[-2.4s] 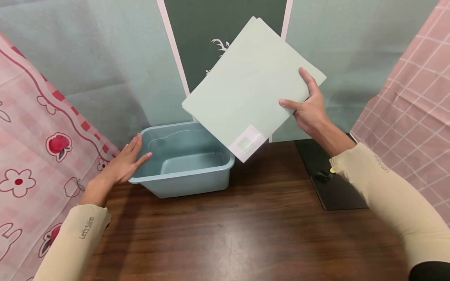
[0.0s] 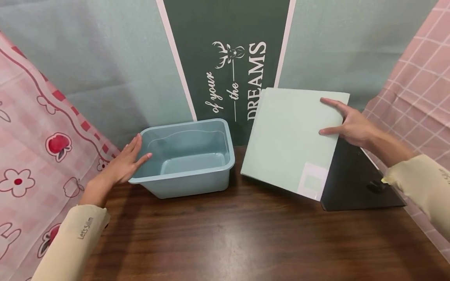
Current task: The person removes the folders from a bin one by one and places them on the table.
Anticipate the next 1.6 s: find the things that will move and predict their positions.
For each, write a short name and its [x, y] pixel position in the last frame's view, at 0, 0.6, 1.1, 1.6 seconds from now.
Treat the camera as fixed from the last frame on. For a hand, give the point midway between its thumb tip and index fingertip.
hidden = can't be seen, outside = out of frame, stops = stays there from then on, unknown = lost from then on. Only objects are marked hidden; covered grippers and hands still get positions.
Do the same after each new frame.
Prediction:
pale green folder: [294, 141] [282, 157] [277, 164] [275, 171]
right hand: [327, 115] [306, 127] [296, 137] [291, 146]

